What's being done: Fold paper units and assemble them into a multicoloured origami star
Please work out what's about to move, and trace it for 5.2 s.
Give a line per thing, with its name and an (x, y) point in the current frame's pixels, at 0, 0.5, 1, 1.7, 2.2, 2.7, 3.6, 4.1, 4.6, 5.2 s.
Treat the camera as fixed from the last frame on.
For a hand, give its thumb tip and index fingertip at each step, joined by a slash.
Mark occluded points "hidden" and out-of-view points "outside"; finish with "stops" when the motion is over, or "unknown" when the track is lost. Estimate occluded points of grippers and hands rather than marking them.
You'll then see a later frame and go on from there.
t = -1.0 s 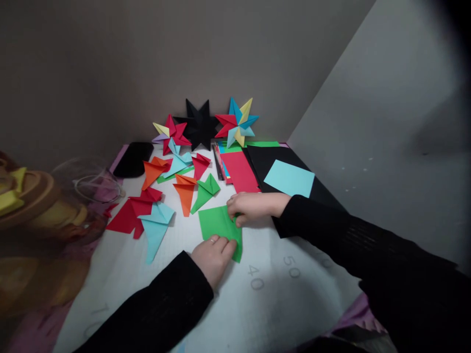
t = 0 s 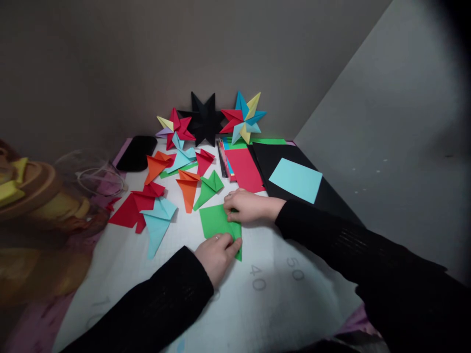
left hand: (235, 247)/(239, 241) (228, 245)/(233, 237) (227, 246)/(232, 234) (224, 247)/(232, 234) (225, 248)/(233, 235) (226, 249)/(233, 234) (223, 248)/(233, 233) stops
right hand: (229, 218)/(233, 218) (228, 218)/(232, 218) (232, 209)/(234, 210) (245, 225)/(237, 229) (252, 253)/(237, 254) (254, 258)/(241, 260) (257, 258)/(239, 256) (256, 256)/(241, 257) (254, 261)/(240, 263) (253, 248)/(238, 238)

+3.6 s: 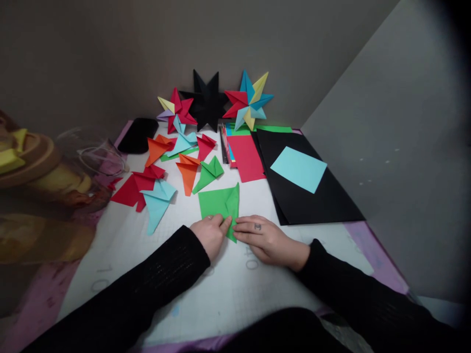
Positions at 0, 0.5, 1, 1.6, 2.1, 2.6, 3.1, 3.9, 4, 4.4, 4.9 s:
right hand: (251, 240)/(233, 237) (250, 239)/(235, 238) (247, 242)/(234, 244) (248, 231)/(234, 221) (242, 231)/(231, 218) (241, 232)/(229, 216) (236, 223)/(223, 207) (245, 232)/(230, 213) (245, 239)/(231, 220) (250, 254)/(232, 246) (245, 228)/(232, 221)

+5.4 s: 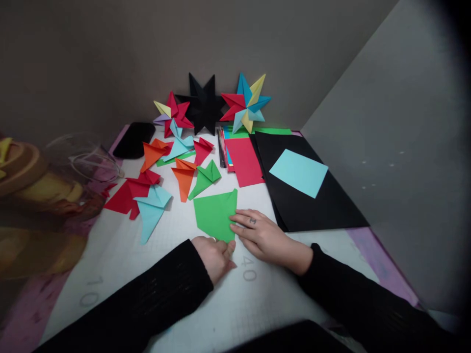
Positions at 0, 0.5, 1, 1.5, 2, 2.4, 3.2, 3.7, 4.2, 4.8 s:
green origami paper: (218, 214) (218, 212) (218, 210) (218, 210) (217, 211) (218, 211) (220, 214) (231, 213) (237, 209) (237, 209)
left hand: (232, 264)/(233, 243) (235, 273)/(236, 250) (232, 285)/(236, 250) (232, 289)/(235, 250) (232, 288)/(234, 250) (227, 270)/(229, 250) (184, 234)/(175, 218) (218, 248)/(231, 228) (221, 242)/(234, 228) (227, 221)/(224, 200)
right hand: (243, 237)/(230, 229) (242, 236)/(229, 228) (246, 249)/(233, 244) (239, 228)/(232, 221) (235, 204)/(236, 189) (239, 241)/(226, 228) (243, 243)/(228, 230) (243, 242)/(231, 235) (245, 255)/(239, 250) (239, 257)/(233, 251)

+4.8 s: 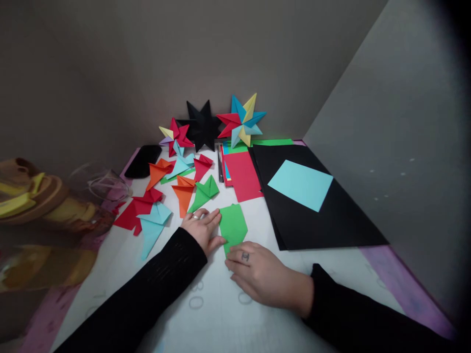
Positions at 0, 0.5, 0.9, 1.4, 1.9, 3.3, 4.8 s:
green origami paper: (233, 226) (233, 229) (229, 230) (211, 231) (208, 233) (214, 233) (215, 232)
left hand: (223, 238)/(222, 215) (227, 252)/(220, 213) (210, 233)/(209, 231) (199, 244)/(211, 245) (207, 261)/(211, 253) (211, 235)/(205, 238) (213, 230)/(206, 235)
right hand: (232, 277)/(227, 270) (239, 291)/(234, 285) (244, 256)/(244, 252) (229, 298)/(215, 260) (232, 275)/(220, 259) (234, 279)/(220, 263) (239, 282)/(229, 274)

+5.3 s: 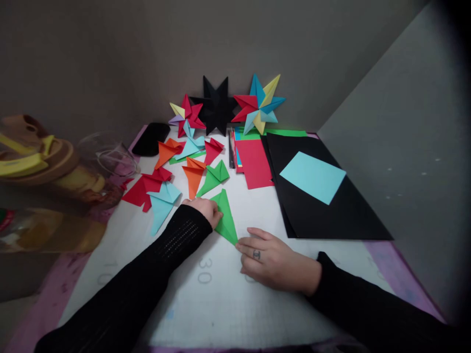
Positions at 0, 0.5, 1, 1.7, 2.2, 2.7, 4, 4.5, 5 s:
left hand: (223, 213)/(214, 217) (223, 213)/(214, 217) (224, 214)/(214, 217) (223, 214)/(215, 217) (231, 276)/(238, 245) (192, 228)/(195, 204) (207, 211)/(211, 208) (208, 210)/(212, 208) (210, 208)/(213, 207)
right hand: (245, 268)/(249, 268) (245, 277)/(253, 273) (240, 262)/(235, 248) (242, 259)/(235, 248) (241, 262)/(237, 249) (241, 263)/(235, 245) (233, 265)/(223, 233) (234, 271)/(222, 233) (230, 275)/(218, 234)

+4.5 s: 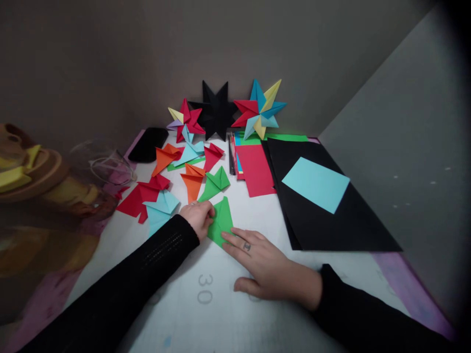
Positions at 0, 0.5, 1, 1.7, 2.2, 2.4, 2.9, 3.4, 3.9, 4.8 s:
left hand: (208, 220)/(213, 218) (210, 218)/(213, 216) (220, 280)/(220, 243) (208, 252)/(208, 225) (213, 258)/(209, 229) (207, 251)/(196, 219) (223, 278)/(217, 237) (224, 278)/(218, 236) (214, 257)/(199, 219) (205, 240)/(199, 227)
right hand: (236, 288)/(223, 246) (233, 294)/(219, 247) (230, 298)/(219, 246) (230, 298)/(218, 248) (230, 296)/(218, 247) (230, 297)/(218, 248) (231, 294)/(219, 249) (243, 293)/(236, 272) (247, 298)/(238, 277) (227, 237)/(229, 208)

